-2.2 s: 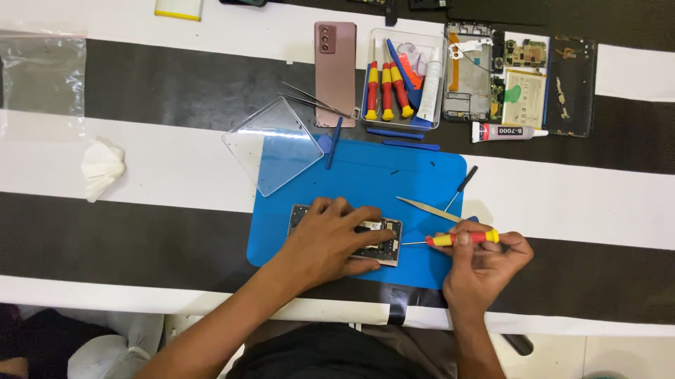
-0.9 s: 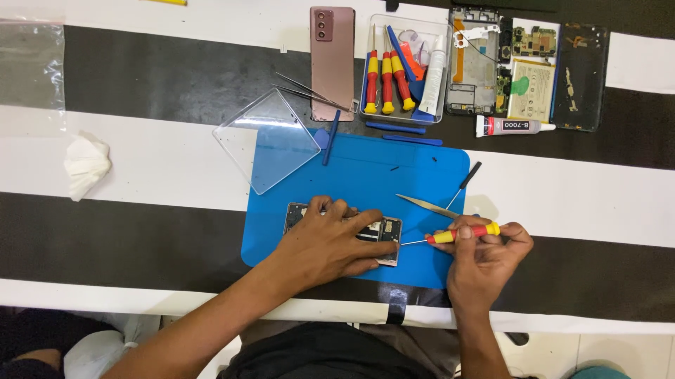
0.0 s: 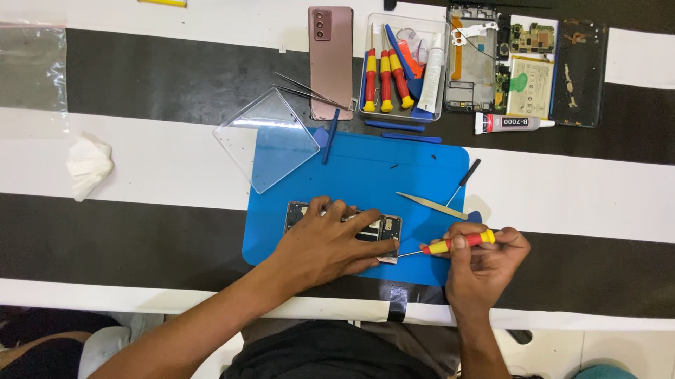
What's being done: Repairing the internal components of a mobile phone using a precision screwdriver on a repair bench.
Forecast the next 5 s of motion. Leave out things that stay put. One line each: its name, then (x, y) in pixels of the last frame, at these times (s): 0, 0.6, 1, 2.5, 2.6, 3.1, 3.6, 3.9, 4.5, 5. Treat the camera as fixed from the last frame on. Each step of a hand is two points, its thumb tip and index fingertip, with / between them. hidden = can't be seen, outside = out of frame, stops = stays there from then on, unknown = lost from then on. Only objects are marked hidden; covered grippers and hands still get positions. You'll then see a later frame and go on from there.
red and yellow precision screwdriver: (456, 244) (455, 241) (456, 240) (481, 247) (477, 250) (457, 237) (283, 151) (263, 133) (327, 74) (299, 88)
left hand: (376, 263)/(395, 242) (372, 257)/(394, 249) (375, 263)/(392, 251) (377, 263)/(393, 248) (378, 262)/(391, 248) (378, 266)/(390, 250) (367, 262)/(378, 259) (366, 262)/(372, 251) (368, 265)/(371, 231) (368, 263)/(373, 229)
right hand: (457, 238)/(491, 241) (456, 234)/(490, 237) (458, 233)/(491, 237) (491, 239)/(527, 256) (481, 246)/(518, 262) (448, 243)/(490, 228) (278, 168)/(293, 126) (257, 146)/(271, 108) (318, 76)/(346, 44) (291, 101)/(312, 68)

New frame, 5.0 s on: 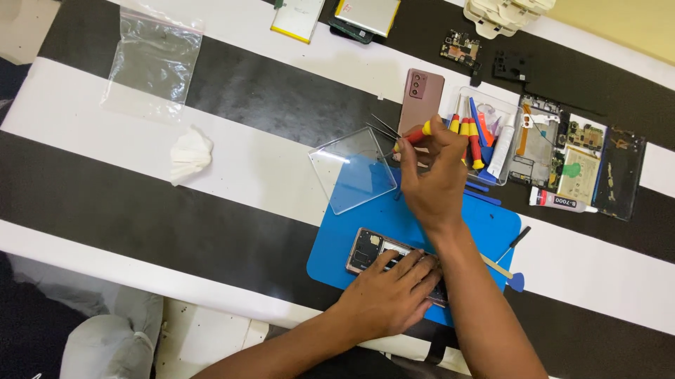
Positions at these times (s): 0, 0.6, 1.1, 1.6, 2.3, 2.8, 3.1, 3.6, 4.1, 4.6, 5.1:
red and yellow precision screwdriver: (412, 137) (443, 145) (522, 237) (525, 286) (521, 275) (548, 317) (551, 324) (556, 330) (566, 347) (567, 351) (550, 356)
left hand: (429, 301)/(440, 269) (430, 302)/(438, 272) (432, 302)/(441, 270) (466, 297)/(457, 287) (452, 282)/(453, 272) (449, 278)/(456, 275) (453, 286)/(462, 282) (457, 287)/(462, 287) (456, 291)/(462, 290) (456, 301)/(463, 298) (458, 304)/(462, 304)
right hand: (400, 145)/(431, 125) (438, 146)/(476, 135) (524, 234)/(571, 234) (528, 286)/(569, 281) (525, 275)/(565, 271) (543, 313)/(609, 336) (549, 323)/(619, 344) (551, 329)/(628, 355) (559, 341)/outside (561, 349)/outside outside/(577, 354)

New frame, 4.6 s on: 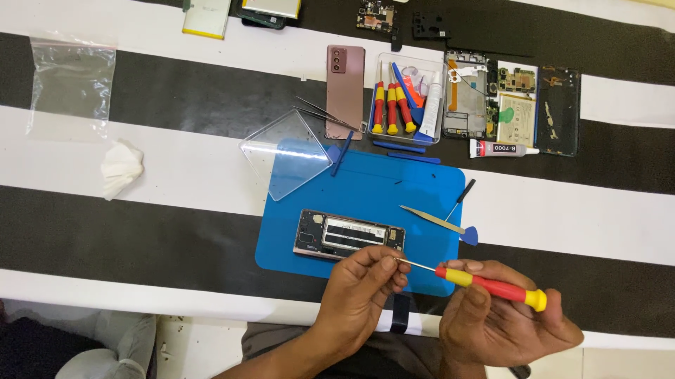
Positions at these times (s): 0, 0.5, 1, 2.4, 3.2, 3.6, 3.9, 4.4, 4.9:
red and yellow precision screwdriver: (482, 284) (479, 296) (482, 299) (446, 242) (446, 270) (440, 267) (436, 270) (428, 270) (424, 276)
left hand: (393, 261)/(401, 257) (390, 263)/(396, 263) (388, 263)/(398, 261) (374, 277)/(385, 252) (367, 273)/(385, 259) (369, 273)/(384, 260) (367, 273)/(385, 259) (369, 277)/(385, 259) (366, 270)/(385, 259)
right hand: (479, 284)/(553, 300) (526, 312)/(504, 289) (543, 310)/(476, 287) (439, 247)/(481, 241) (438, 273)/(482, 272) (432, 270)/(475, 268) (428, 272)/(471, 272) (413, 282)/(459, 266) (427, 283)/(442, 276)

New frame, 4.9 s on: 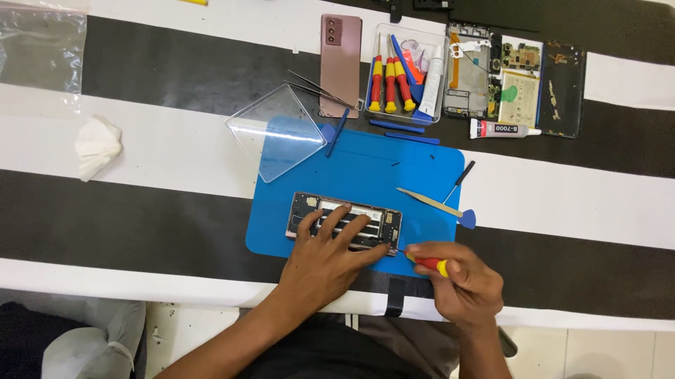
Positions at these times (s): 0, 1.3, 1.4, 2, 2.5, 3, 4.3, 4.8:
right hand: (428, 268)/(446, 262) (436, 272)/(429, 272) (441, 269)/(430, 275) (422, 269)/(438, 260) (437, 266)/(440, 263) (420, 263)/(457, 261) (438, 252)/(450, 256) (429, 276)/(439, 270)

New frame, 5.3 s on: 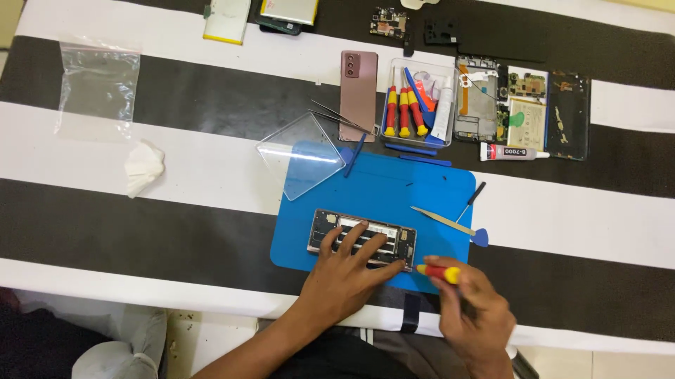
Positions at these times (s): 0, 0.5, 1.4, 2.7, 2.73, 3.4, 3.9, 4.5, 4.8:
red and yellow precision screwdriver: (436, 272) (353, 161) (338, 124) (352, 127) (356, 127) (338, 133) (390, 161) (453, 234) (474, 273)
left hand: (380, 275)/(400, 262) (284, 227)/(290, 207) (289, 219)/(292, 202) (289, 220)/(285, 201) (289, 220)/(286, 201) (291, 222)/(288, 201) (299, 224)/(299, 210) (382, 232)/(383, 224) (379, 232)/(386, 230)
right hand: (440, 279)/(439, 260) (351, 172)/(367, 156) (339, 131)/(350, 117) (353, 134)/(370, 120) (357, 135)/(375, 123) (336, 144)/(346, 134) (396, 171)/(427, 170) (457, 241)/(503, 237) (481, 277)/(546, 283)

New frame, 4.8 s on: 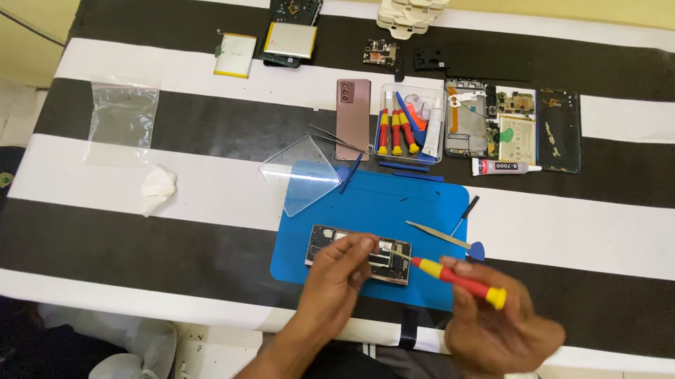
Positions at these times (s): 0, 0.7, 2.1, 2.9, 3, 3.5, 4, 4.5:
red and yellow precision screwdriver: (451, 277) (456, 296) (463, 299) (467, 300) (466, 300) (463, 301) (466, 292) (458, 261)
left hand: (369, 242)/(376, 241) (372, 254)/(381, 251) (376, 258)/(383, 255) (381, 261)/(388, 259) (380, 261)/(387, 259) (380, 265)/(386, 261) (373, 261)/(390, 253) (371, 286)/(387, 266)
right hand: (460, 281)/(516, 283) (470, 305)/(478, 285) (526, 321)/(470, 291) (532, 324)/(481, 292) (534, 326)/(483, 294) (526, 318)/(470, 293) (479, 296)/(524, 322) (462, 264)/(496, 270)

